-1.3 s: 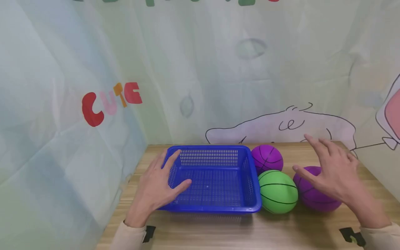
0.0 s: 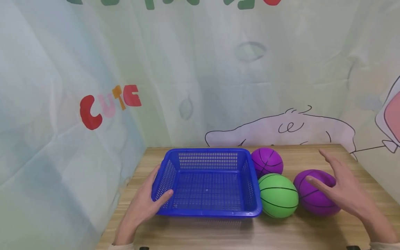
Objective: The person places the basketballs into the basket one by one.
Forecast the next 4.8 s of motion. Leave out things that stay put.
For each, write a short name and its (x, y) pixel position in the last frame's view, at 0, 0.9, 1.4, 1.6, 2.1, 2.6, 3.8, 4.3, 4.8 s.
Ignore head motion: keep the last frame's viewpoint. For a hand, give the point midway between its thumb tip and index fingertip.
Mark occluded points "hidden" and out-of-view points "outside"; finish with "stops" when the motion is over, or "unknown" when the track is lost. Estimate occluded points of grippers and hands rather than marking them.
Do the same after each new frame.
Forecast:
purple basketball: (317, 192) (316, 191) (318, 191) (322, 180) (309, 155) (272, 152) (233, 173) (231, 182) (230, 185)
left hand: (160, 175) (159, 184) stops
right hand: (305, 162) (308, 179) (311, 178) (314, 169) (304, 149) (267, 144) (226, 168) (224, 176) (223, 178)

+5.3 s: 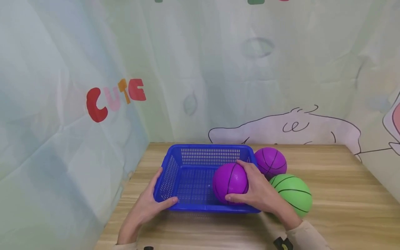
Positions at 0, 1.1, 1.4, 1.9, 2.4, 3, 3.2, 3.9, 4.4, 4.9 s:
right hand: (223, 176) (233, 164) (247, 153) (279, 147) (292, 156) (296, 166) (294, 170) (292, 178) (290, 186) (287, 191)

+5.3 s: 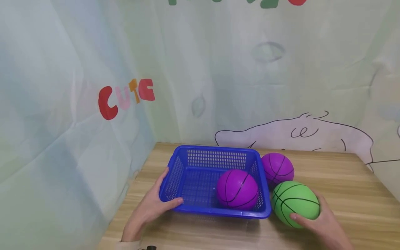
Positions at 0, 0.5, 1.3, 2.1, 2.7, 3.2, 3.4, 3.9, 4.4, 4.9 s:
green basketball: (296, 204) (297, 206) (302, 189) (280, 164) (251, 155) (226, 163) (218, 165) (203, 174) (195, 177) (189, 181)
right hand: (293, 200) (295, 201) (302, 185) (277, 160) (248, 152) (223, 158) (216, 160) (199, 169) (190, 172) (185, 175)

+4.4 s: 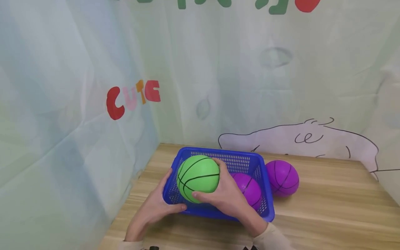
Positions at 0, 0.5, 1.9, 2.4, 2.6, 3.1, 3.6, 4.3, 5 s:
green basketball: (199, 178) (193, 182) (191, 188) stops
purple basketball: (282, 178) (282, 178) (282, 178) (282, 178) (282, 178) (282, 178) (281, 178) (283, 176) (287, 164)
right hand: (194, 174) (189, 176) (185, 185) (235, 156) (260, 149) (291, 156) (279, 169) (278, 171) (284, 160)

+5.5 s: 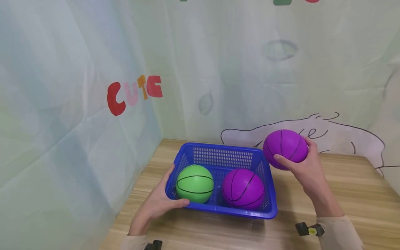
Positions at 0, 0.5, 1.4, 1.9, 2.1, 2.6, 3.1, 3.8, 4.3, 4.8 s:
purple basketball: (285, 149) (265, 141) (226, 149) (223, 151) (222, 152) (222, 153) (220, 155) stops
right hand: (281, 146) (261, 136) (221, 144) (219, 144) (220, 145) (219, 147) (217, 150) (222, 149) (236, 146) (247, 145)

